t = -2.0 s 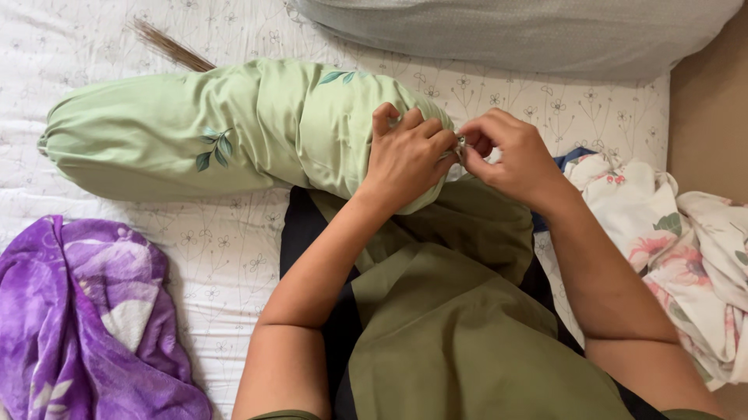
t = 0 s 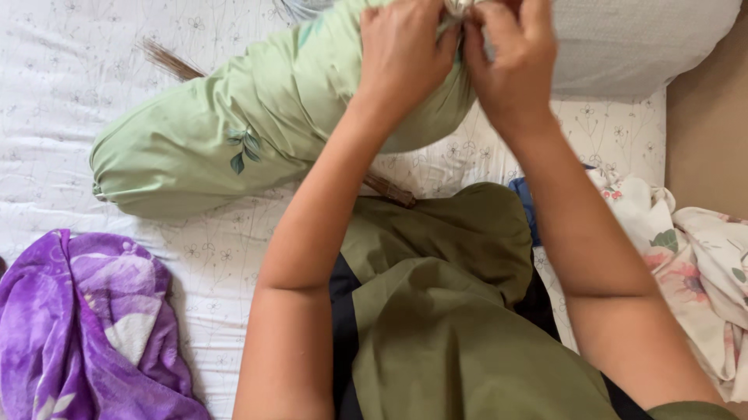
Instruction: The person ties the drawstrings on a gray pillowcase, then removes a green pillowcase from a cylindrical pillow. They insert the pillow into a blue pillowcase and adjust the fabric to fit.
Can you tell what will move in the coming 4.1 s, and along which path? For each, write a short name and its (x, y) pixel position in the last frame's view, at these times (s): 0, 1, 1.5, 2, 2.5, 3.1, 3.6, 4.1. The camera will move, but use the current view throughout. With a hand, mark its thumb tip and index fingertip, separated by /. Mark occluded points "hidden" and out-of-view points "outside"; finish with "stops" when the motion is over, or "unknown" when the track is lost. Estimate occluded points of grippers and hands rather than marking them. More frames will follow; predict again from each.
green leaf-print pillowcase: (278, 111) (276, 114) (275, 117) (277, 118) (267, 113) (271, 113) (279, 117) (289, 122)
left hand: (451, 30)/(442, 17) (438, 87)/(441, 79) (424, 108)/(420, 106) (451, 153)/(438, 122) (410, 120)/(424, 123) (433, 122)/(418, 113) (430, 103)/(422, 97) (464, 132)/(442, 91)
right hand: (476, 26)/(478, 14) (460, 76)/(467, 70) (464, 107)/(464, 71) (480, 75)/(477, 86) (477, 125)/(474, 122) (500, 97)/(498, 96) (459, 124)/(467, 106) (470, 120)/(479, 114)

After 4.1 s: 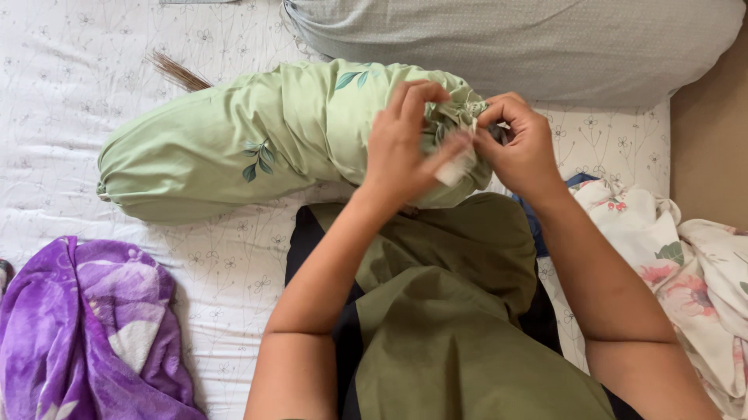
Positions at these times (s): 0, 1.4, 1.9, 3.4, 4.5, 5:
green leaf-print pillowcase: (292, 133) (295, 141) (291, 145) (294, 140) (306, 139) (301, 139)
left hand: (468, 144)/(446, 104) (449, 158)/(455, 148) (468, 148)/(468, 138) (414, 98)/(416, 80) (437, 79)/(448, 54) (449, 136)/(442, 98)
right hand: (473, 130)/(482, 125) (465, 127)/(474, 117) (474, 128)/(478, 112) (485, 130)/(493, 121) (448, 171)/(475, 91) (448, 160)/(462, 110)

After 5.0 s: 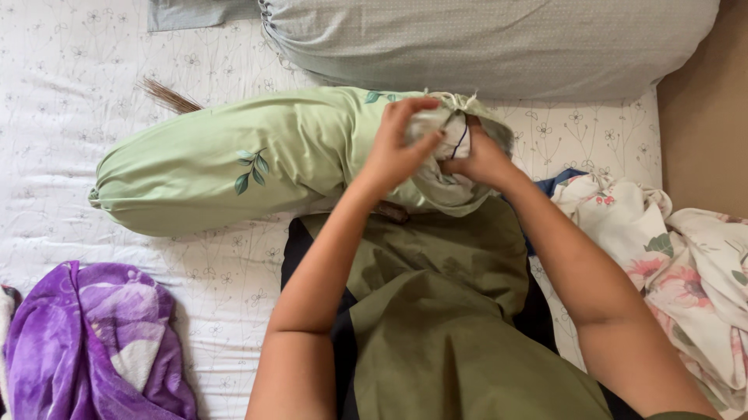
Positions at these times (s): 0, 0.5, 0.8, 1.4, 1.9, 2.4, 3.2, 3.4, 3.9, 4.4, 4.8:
green leaf-print pillowcase: (298, 152) (307, 164) (321, 168) (323, 151) (303, 156) (273, 168) (303, 145) (297, 146) (289, 161) (275, 177) (264, 177)
white cylindrical pillow: (438, 142) (445, 142) (428, 152) (409, 130) (392, 156) (385, 168) (402, 124) (401, 125) (373, 148) (371, 182) (379, 167)
left hand: (442, 141)/(432, 105) (478, 206)/(487, 109) (442, 192)/(422, 138) (486, 222)/(485, 206) (454, 138)/(435, 128) (396, 91)/(391, 83) (447, 202)/(473, 181) (418, 225)/(407, 200) (428, 175)/(412, 155) (402, 118)/(410, 96) (341, 107)/(352, 88)
right hand: (445, 165)/(457, 114) (480, 137)/(479, 106) (557, 116)/(557, 100) (552, 38)/(546, 44) (519, 137)/(520, 123) (526, 155)/(551, 161) (588, 31)/(576, 25) (592, 26)/(581, 23) (491, 129)/(520, 67) (490, 224)/(507, 207) (539, 188)/(559, 183)

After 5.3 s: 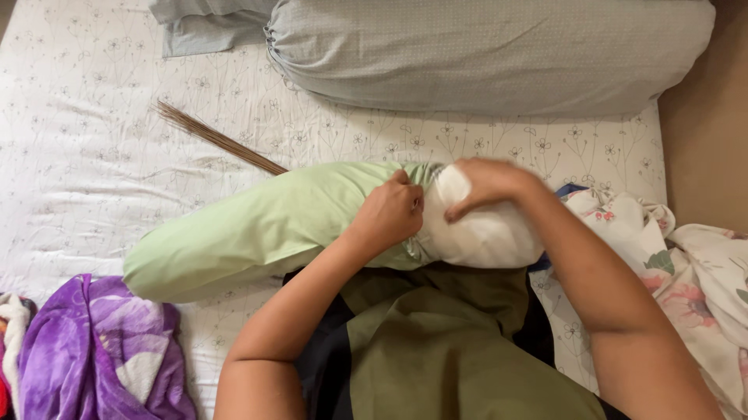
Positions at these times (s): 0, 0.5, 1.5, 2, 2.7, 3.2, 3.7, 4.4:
green leaf-print pillowcase: (280, 224) (298, 239) (334, 261) (385, 248) (381, 305) (399, 269) (393, 285) (405, 231)
white cylindrical pillow: (362, 216) (374, 215) (398, 242) (456, 186) (458, 238) (532, 144) (493, 163) (521, 125)
left hand: (410, 205)/(413, 203) (414, 148)/(440, 133) (441, 185)/(443, 178) (452, 181)/(438, 176) (457, 252)/(468, 239) (495, 161)/(490, 125) (467, 210)/(470, 200) (483, 127)/(491, 87)
right hand: (448, 219)/(456, 169) (447, 210)/(459, 188) (455, 223)/(453, 194) (511, 140)/(542, 134) (483, 220)/(465, 182) (535, 154)/(549, 162) (569, 148)/(572, 119) (527, 125)/(532, 122)

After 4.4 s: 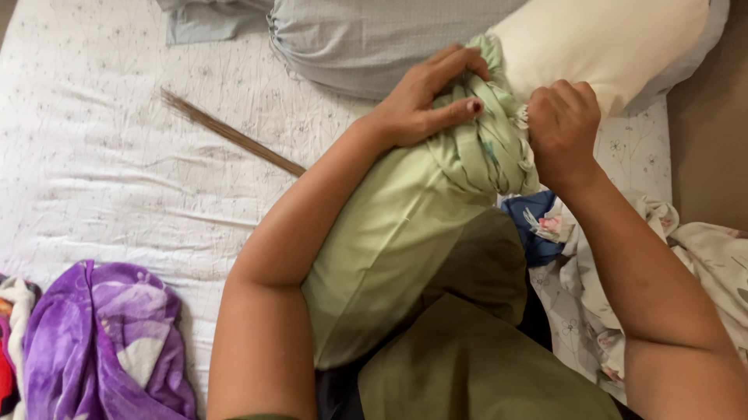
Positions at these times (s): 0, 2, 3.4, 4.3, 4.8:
green leaf-print pillowcase: (403, 222) (352, 146) (343, 85) (281, 163) (268, 148)
white cylindrical pillow: (520, 117) (509, 68) (522, 143) (455, 181) (455, 184)
left hand: (481, 117)/(490, 76) (413, 115)/(382, 107) (308, 55)/(312, 62) (365, 135)/(361, 134) (283, 118)/(269, 135)
right hand: (526, 117)/(531, 114) (479, 61)/(492, 43) (421, 151)/(422, 157) (385, 189)/(396, 150) (407, 194)/(423, 204)

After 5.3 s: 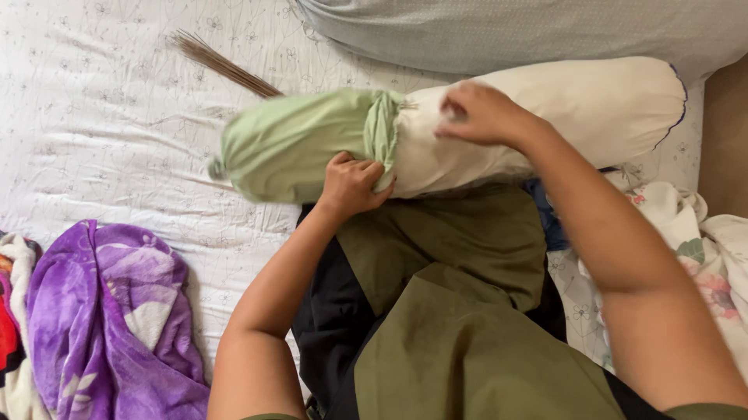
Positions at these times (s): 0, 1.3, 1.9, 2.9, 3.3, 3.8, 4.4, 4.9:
green leaf-print pillowcase: (306, 142) (332, 122) (339, 102) (389, 103) (454, 114) (464, 120) stops
white cylindrical pillow: (462, 134) (516, 156) (529, 179) (538, 128) (574, 136) (580, 132) (589, 132) (586, 136)
left hand: (390, 176)/(370, 176) (407, 143)/(380, 98) (315, 86)/(316, 82) (344, 78)/(319, 66) (458, 116)/(403, 83) (467, 139)/(432, 109) (465, 145)/(445, 117) (460, 138)/(437, 110)
right hand: (440, 140)/(451, 117) (422, 179)/(429, 166) (434, 166)/(434, 171) (490, 179)/(503, 154) (489, 97)/(470, 79) (472, 141)/(482, 125) (497, 128)/(488, 117) (507, 99)/(504, 89)

